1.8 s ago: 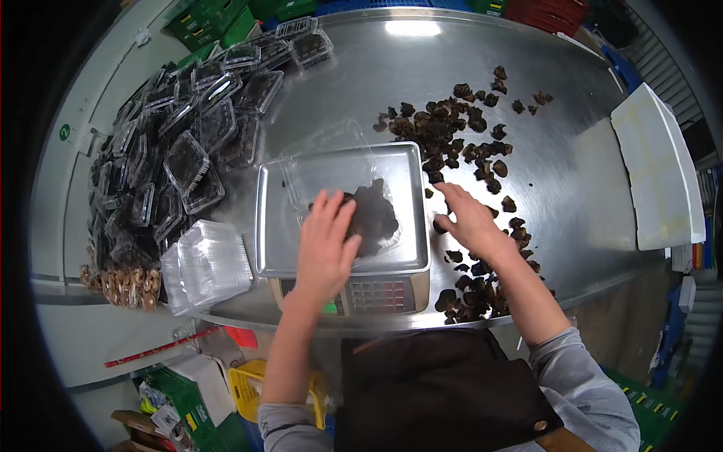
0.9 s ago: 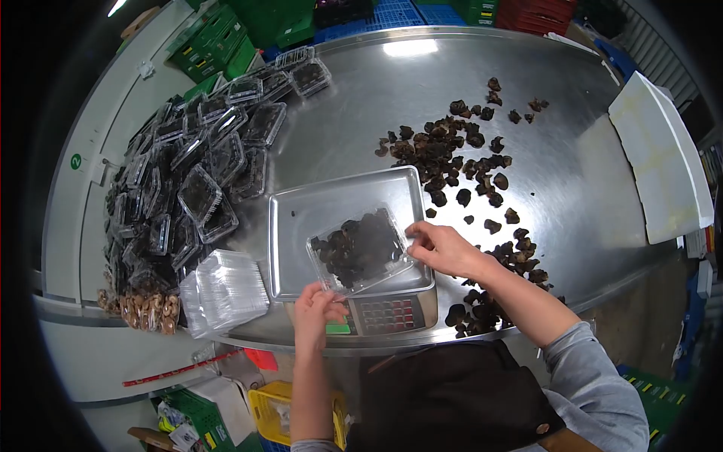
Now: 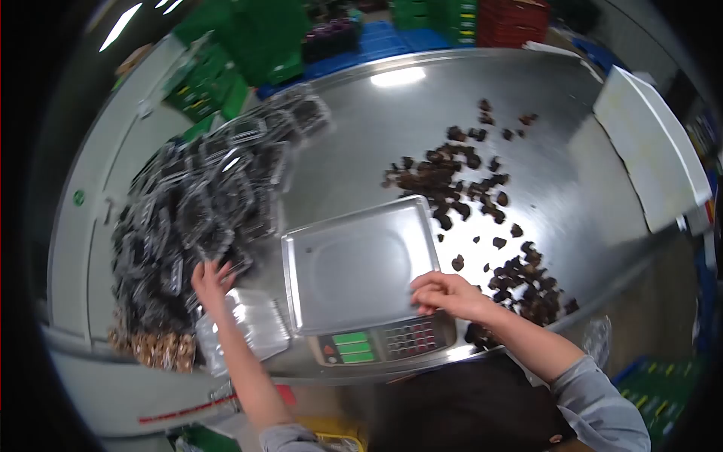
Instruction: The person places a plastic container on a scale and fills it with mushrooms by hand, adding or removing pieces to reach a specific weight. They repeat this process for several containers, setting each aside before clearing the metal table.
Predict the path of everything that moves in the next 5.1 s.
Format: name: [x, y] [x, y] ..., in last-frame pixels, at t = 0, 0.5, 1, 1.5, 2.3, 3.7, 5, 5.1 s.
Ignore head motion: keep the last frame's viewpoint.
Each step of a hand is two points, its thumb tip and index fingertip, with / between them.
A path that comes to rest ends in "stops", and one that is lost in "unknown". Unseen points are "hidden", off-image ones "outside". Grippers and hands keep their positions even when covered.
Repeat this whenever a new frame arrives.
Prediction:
clear plastic clamshell container: [210, 235] [263, 241] stops
clear plastic clamshell container: hidden [247, 323] [211, 304] [393, 273] [389, 266] stops
handful of dark mushrooms: hidden hidden hidden [455, 171] [486, 215] [500, 213] [394, 277] [391, 278]
left hand: [211, 265]/[212, 264] [247, 322]/[244, 335] [247, 331]/[246, 323] [439, 334]/[436, 309] [489, 240]/[459, 219] [513, 230]/[483, 205] [393, 310]/[374, 272] [381, 309]/[360, 272]
right hand: [420, 296]/[411, 290] [430, 348]/[421, 343] [456, 332]/[447, 328] [480, 218]/[475, 207] [463, 218]/[456, 212] [491, 210]/[487, 198] [429, 254]/[424, 239] [455, 245]/[451, 230]

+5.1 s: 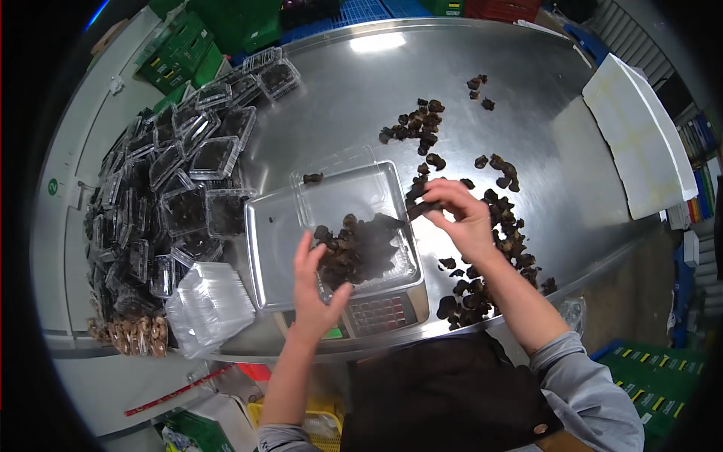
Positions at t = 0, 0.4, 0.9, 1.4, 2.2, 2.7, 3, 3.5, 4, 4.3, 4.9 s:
clear plastic clamshell container: [352, 234] [352, 234] [352, 234] [350, 240] [352, 251] [352, 251] [355, 251] [271, 215] [189, 152] stops
clear plastic clamshell container: hidden hidden hidden hidden hidden hidden hidden hidden [205, 305] [212, 304] [300, 236]
handful of dark mushrooms: [357, 249] [357, 249] [357, 249] [357, 249] [357, 249] [355, 253] [354, 252] [258, 216] [178, 161] hidden hidden
left hand: [346, 285]/[322, 245] [287, 221]/[278, 200] [323, 183]/[329, 170] [311, 194]/[313, 186] [295, 293]/[315, 288] [314, 294]/[316, 285] [323, 294]/[319, 288] [238, 269]/[235, 269] [221, 294]/[199, 295] [212, 294]/[213, 305] [303, 299]/[301, 289]
right hand: [428, 216]/[424, 199] [473, 227]/[471, 216] [398, 239]/[391, 217] [412, 236]/[406, 221] [398, 201]/[388, 179] [404, 243]/[395, 220] [413, 258]/[410, 244] [373, 251]/[366, 239] [399, 287]/[389, 284] [389, 312]/[379, 308] [492, 232]/[490, 222]

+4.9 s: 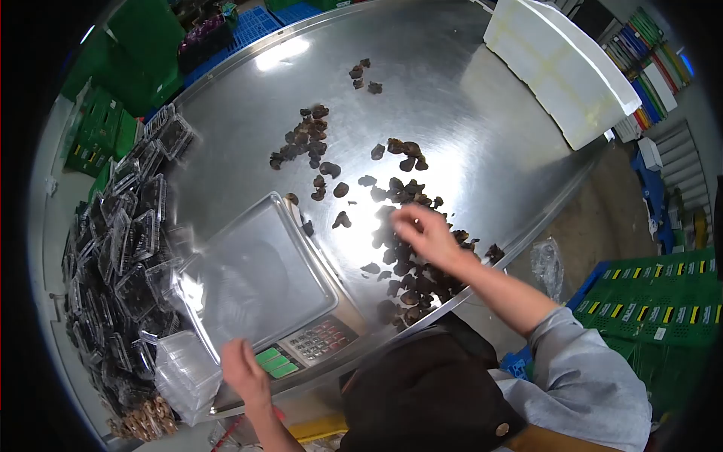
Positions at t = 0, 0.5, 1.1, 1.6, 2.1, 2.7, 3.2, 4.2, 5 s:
clear plastic clamshell container: [215, 296] [247, 286] stops
handful of dark mushrooms: [404, 232] [404, 232] [427, 241] [397, 218] [244, 323] [258, 291] stops
left hand: [238, 351]/[234, 342] [397, 271]/[368, 242] [422, 267]/[410, 217] [401, 236]/[379, 203] [254, 343]/[227, 315] [255, 336]/[244, 320] [241, 320]/[224, 307] [190, 366]/[193, 346] [250, 340]/[242, 333]
right hand: [397, 228]/[394, 217] [380, 150]/[378, 137] [447, 249]/[419, 214] [415, 234]/[390, 205] [270, 323]/[234, 310] [308, 172]/[309, 146] [324, 176]/[319, 166] [314, 203]/[307, 180] [313, 203]/[312, 184]

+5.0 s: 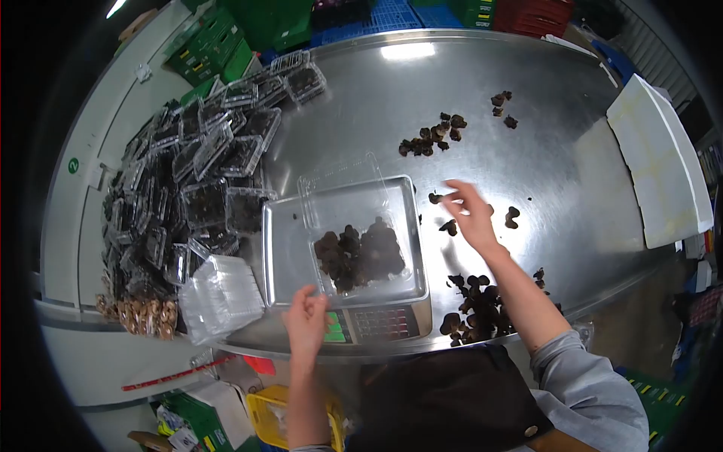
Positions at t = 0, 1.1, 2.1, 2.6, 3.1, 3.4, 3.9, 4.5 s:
clear plastic clamshell container: [355, 240] [355, 240] [363, 260] [207, 194] [216, 148] stops
clear plastic clamshell container: hidden hidden hidden hidden [225, 293] [224, 292] [176, 297] [339, 256]
handful of dark mushrooms: [358, 255] [358, 255] [359, 260] [202, 193] hidden hidden hidden hidden
left hand: [321, 297]/[313, 287] [287, 264]/[291, 261] [332, 301]/[330, 293] [197, 243]/[202, 242] [235, 294]/[223, 299] [221, 289]/[224, 300] [185, 310]/[191, 311] [340, 313]/[334, 291]
right hand: [445, 202]/[448, 185] [366, 342]/[367, 336] [416, 272]/[411, 257] [374, 268]/[369, 257] [375, 336]/[369, 327] [387, 353]/[382, 342] [453, 294]/[451, 281] [413, 280]/[422, 251]

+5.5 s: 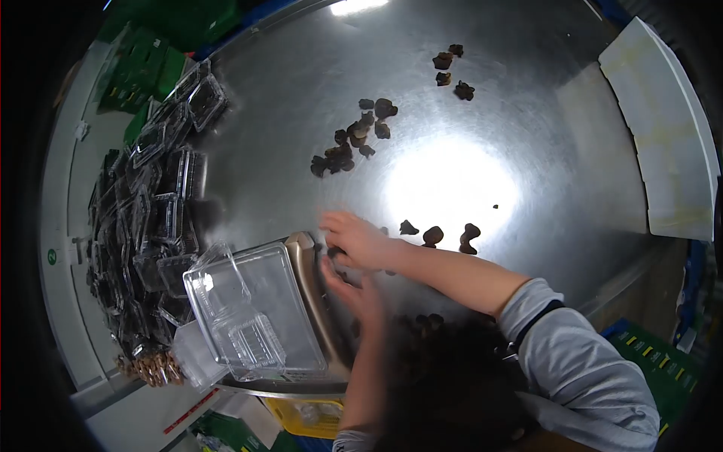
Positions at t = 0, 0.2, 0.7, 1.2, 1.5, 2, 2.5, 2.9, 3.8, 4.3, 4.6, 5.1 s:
handful of dark mushrooms: [354, 138] [354, 138] [354, 138] [384, 189] [425, 296] [425, 281] [423, 297] [255, 372] [251, 337] stops
left hand: [365, 271]/[327, 260] [390, 276]/[356, 252] [337, 176]/[300, 164] [386, 205]/[364, 163] [418, 301]/[416, 266] [395, 325]/[362, 281] [425, 312]/[412, 282] [280, 386]/[240, 365] [375, 373]/[372, 352] [373, 354]/[376, 342] [306, 392]/[293, 385] [241, 370]/[214, 347]
right hand: [338, 257]/[328, 238] [392, 251]/[383, 234] [446, 64]/[448, 49] [396, 198]/[379, 174] [435, 303]/[420, 278] [477, 291]/[463, 232] [422, 323]/[419, 283] [277, 386]/[244, 364] [394, 251]/[391, 244] [418, 323]/[412, 313] [370, 344]/[368, 336] [264, 359]/[246, 341]

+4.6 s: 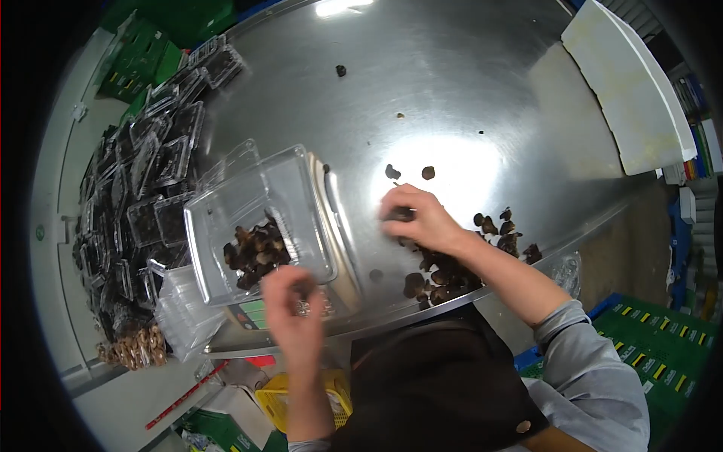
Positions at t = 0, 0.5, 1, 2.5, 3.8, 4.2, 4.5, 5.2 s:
clear plastic clamshell container: [249, 237] [249, 237] [249, 237] [249, 237] [249, 237] [249, 237] [249, 237] [256, 254]
left hand: [316, 292]/[303, 274] [237, 290]/[211, 257] [416, 300]/[416, 275] [229, 287]/[215, 268] [209, 276]/[207, 250] [187, 287]/[191, 264] [166, 308]/[174, 291] [231, 294]/[232, 290]
right hand: [385, 231]/[383, 221] [269, 261]/[253, 234] [439, 208]/[441, 203] [292, 260]/[278, 242] [258, 271]/[248, 260] [283, 234]/[277, 224] [302, 201]/[304, 183] [300, 264]/[303, 248]

